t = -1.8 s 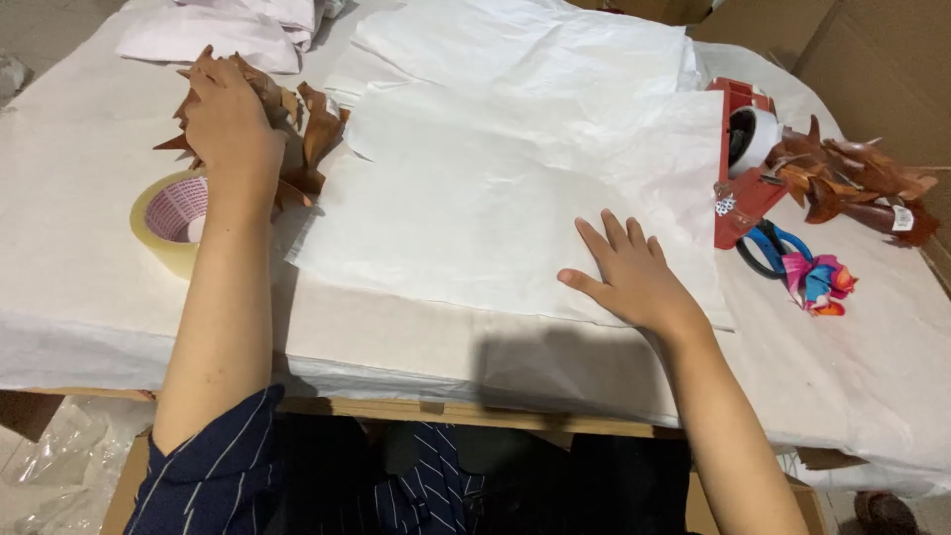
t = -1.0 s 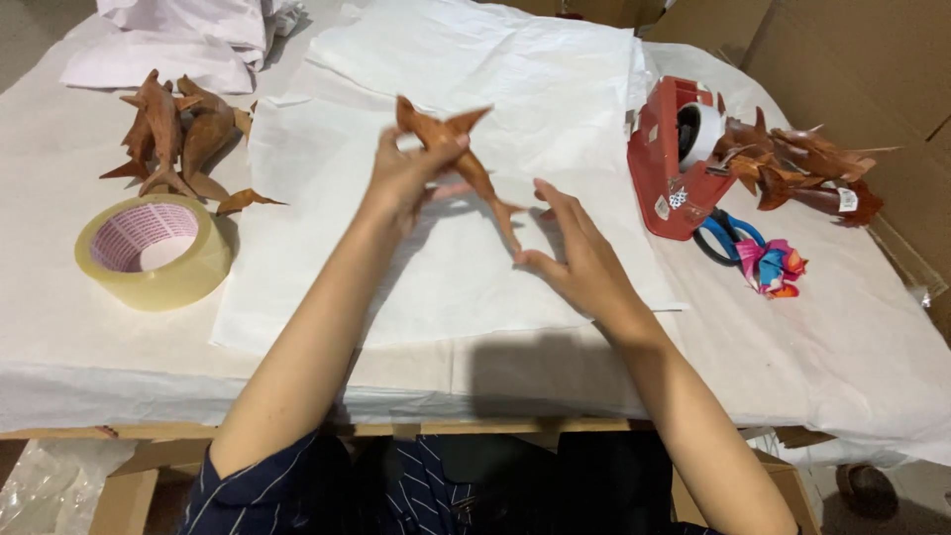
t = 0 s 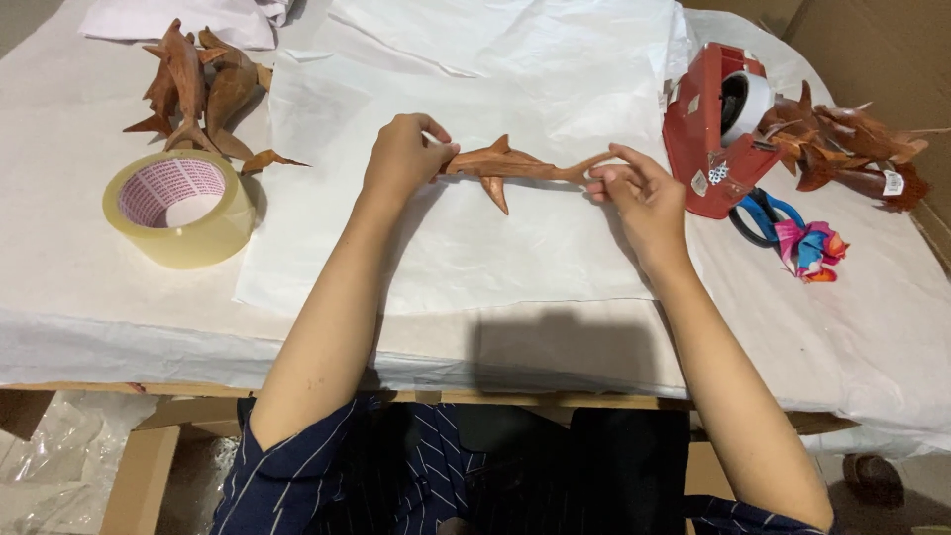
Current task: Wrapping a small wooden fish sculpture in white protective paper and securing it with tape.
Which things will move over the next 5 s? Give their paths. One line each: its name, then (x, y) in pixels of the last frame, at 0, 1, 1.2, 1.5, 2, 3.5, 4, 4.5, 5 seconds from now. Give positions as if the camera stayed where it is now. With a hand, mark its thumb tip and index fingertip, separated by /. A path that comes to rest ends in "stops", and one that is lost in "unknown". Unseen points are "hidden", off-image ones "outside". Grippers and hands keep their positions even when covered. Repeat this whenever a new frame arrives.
wooden hammerhead shark sculpture: (510, 165) (519, 163) (529, 158) (531, 160) (523, 170) (510, 178) (510, 178) (521, 223) (530, 214)
white wrapping paper sheet: (473, 181) (473, 181) (473, 181) (473, 181) (473, 181) (473, 181) (476, 186) (481, 232) (482, 237)
left hand: (448, 153)/(447, 143) (497, 179)/(499, 142) (508, 164)/(506, 129) (514, 149)/(503, 131) (508, 151)/(496, 146) (481, 300)/(479, 270) (368, 366)/(369, 296) (278, 351)/(311, 327) (259, 345)/(267, 326)
right hand: (608, 174)/(610, 145) (591, 188)/(605, 132) (590, 188)/(613, 135) (599, 175)/(612, 138) (573, 194)/(592, 148) (575, 200)/(591, 151) (596, 309)/(597, 256) (653, 395)/(630, 347) (713, 365)/(677, 340)

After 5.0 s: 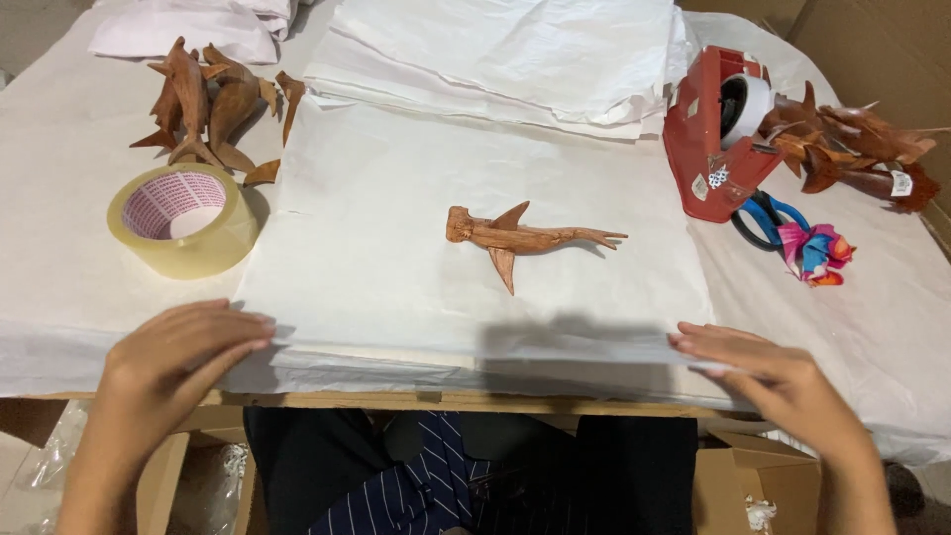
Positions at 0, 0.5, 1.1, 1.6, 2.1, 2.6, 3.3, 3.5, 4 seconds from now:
wooden hammerhead shark sculpture: (520, 239) (520, 239) (520, 239) (520, 239) (520, 239) (520, 239) (518, 182) hidden hidden
white wrapping paper sheet: (478, 245) (489, 200) (483, 209) (477, 255) (479, 246) (490, 216) (485, 203) stops
left hand: (262, 354)/(270, 335) (289, 131)/(289, 107) (221, 269)/(213, 242) (410, 430)/(446, 356) (433, 360)/(470, 344) (481, 237)/(470, 228) (484, 206)/(474, 204) (473, 192)/(465, 196) (460, 192)/(455, 191)
right hand: (718, 371)/(681, 345) (704, 194)/(712, 221) (770, 296)/(741, 297) (582, 275)/(572, 210) (535, 303)/(525, 221) (603, 262)/(643, 260) (591, 224)/(578, 223) (600, 223)/(592, 230) (593, 215)/(596, 226)

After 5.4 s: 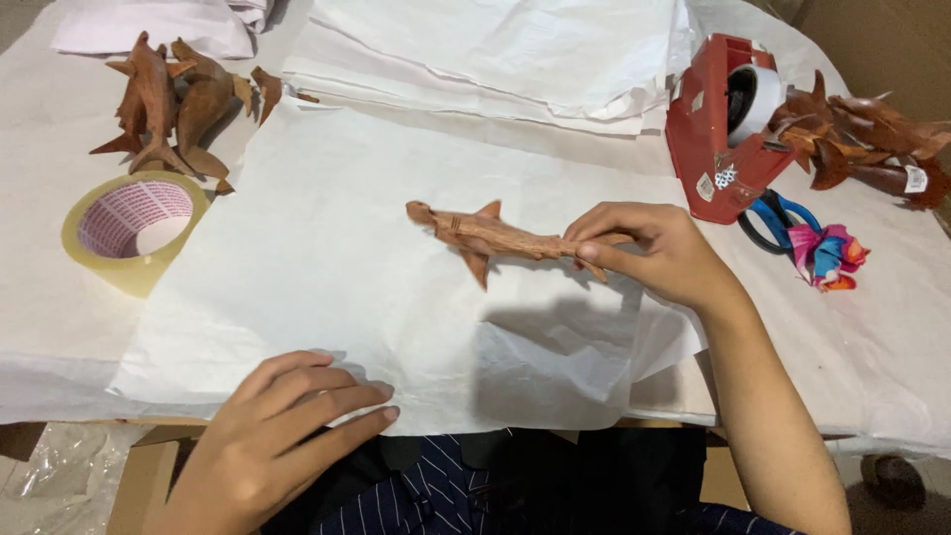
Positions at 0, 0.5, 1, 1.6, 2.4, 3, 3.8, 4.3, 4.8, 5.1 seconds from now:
wooden hammerhead shark sculpture: (502, 238) (482, 267) (486, 268) (486, 268) hidden hidden hidden hidden hidden hidden
white wrapping paper sheet: (438, 267) (447, 269) (457, 256) (474, 231) (480, 224) (490, 222) (486, 222) (483, 222) (481, 224) (471, 223)
left hand: (355, 444)/(392, 414) (367, 423)/(395, 407) (394, 360)/(383, 346) (398, 268)/(395, 260) (413, 227)/(410, 219) (413, 228)/(446, 224) (398, 248)/(416, 237) (472, 294)/(490, 232) (489, 266)/(498, 244) (489, 266)/(501, 240)
right hand: (580, 251)/(567, 250) (555, 304)/(553, 281) (621, 474)/(588, 375) (596, 288)/(573, 269) (604, 251)/(604, 269) (600, 237)/(659, 256) (666, 236)/(666, 244) (666, 231)/(674, 242) (594, 194)/(592, 165) (562, 187)/(571, 137)

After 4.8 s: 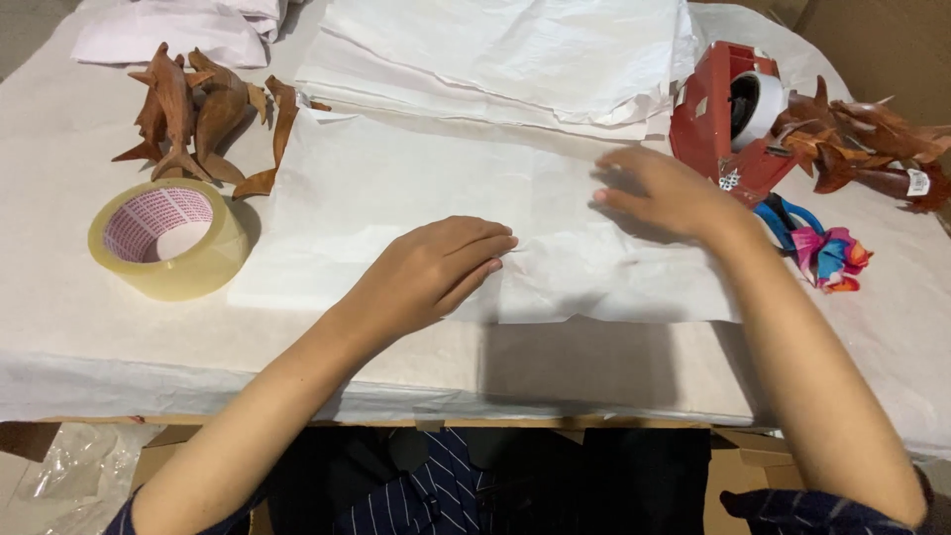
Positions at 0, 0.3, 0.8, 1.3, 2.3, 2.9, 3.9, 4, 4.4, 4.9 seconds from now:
white wrapping paper sheet: (490, 226) (478, 225) (504, 217) (481, 228) (500, 252) (498, 268) (493, 274) (493, 276) (485, 285) (497, 281)
left hand: (499, 266)/(507, 245) (499, 266)/(511, 241) (487, 261)/(514, 240) (482, 253)/(513, 237) (367, 142)/(414, 24) (250, 167)/(298, 170) (294, 236)/(328, 221) (298, 272)/(330, 229) (292, 298)/(336, 268) (306, 328)/(364, 279)
right hand: (599, 196)/(597, 169) (568, 190)/(576, 141) (598, 162)/(597, 142) (540, 302)/(557, 245) (566, 260)/(566, 282) (601, 276)/(557, 257) (641, 260)/(628, 239) (646, 259)/(632, 241) (650, 273)/(644, 258) (697, 250)/(718, 150)

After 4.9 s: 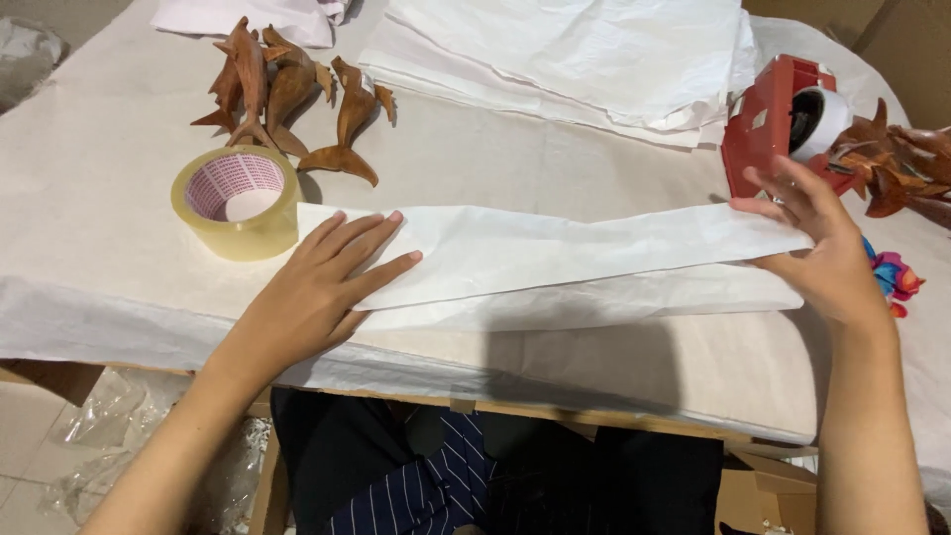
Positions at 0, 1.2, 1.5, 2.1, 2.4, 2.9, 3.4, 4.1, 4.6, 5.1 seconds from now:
white wrapping paper sheet: (542, 270) (560, 272) (563, 272) (548, 272) (550, 273) (555, 277) (570, 278) (563, 275) (543, 266) (562, 271)
left hand: (355, 298)/(417, 255) (371, 293)/(399, 244) (399, 292)/(420, 234) (437, 274)/(458, 251) (428, 301)/(448, 274) (477, 332)/(475, 310) (581, 339)/(573, 277) (522, 273)/(548, 249) (506, 257)/(526, 243) (482, 246)/(484, 226)
right hand: (743, 259)/(776, 160) (915, 275)/(883, 261) (579, 356)/(562, 332) (540, 294)/(538, 277) (537, 277)/(563, 251) (643, 214)/(641, 223) (634, 253)/(623, 264) (617, 276)/(613, 291) (620, 278)/(597, 291) (617, 287)/(600, 294)

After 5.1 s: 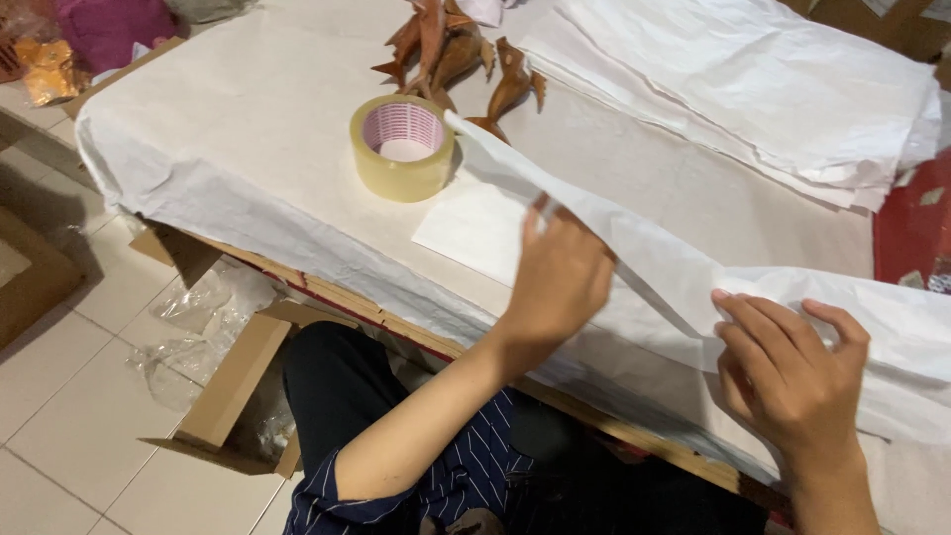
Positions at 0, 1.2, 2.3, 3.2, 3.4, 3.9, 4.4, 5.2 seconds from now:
white wrapping paper sheet: (684, 297) (671, 305) (688, 300) (679, 304) (680, 306) (671, 310) (689, 312) (707, 318)
left hand: (604, 252)/(611, 233) (431, 177)/(423, 179) (720, 326)/(753, 272) (708, 328)/(756, 281) (709, 330)/(758, 288) (712, 343)/(758, 280) (681, 298)/(747, 297) (686, 316)/(735, 286)
right hand: (741, 329)/(722, 331) (759, 337)/(748, 352) (743, 336)/(740, 335) outside outside (945, 364)/outside outside (639, 365)/(655, 325)

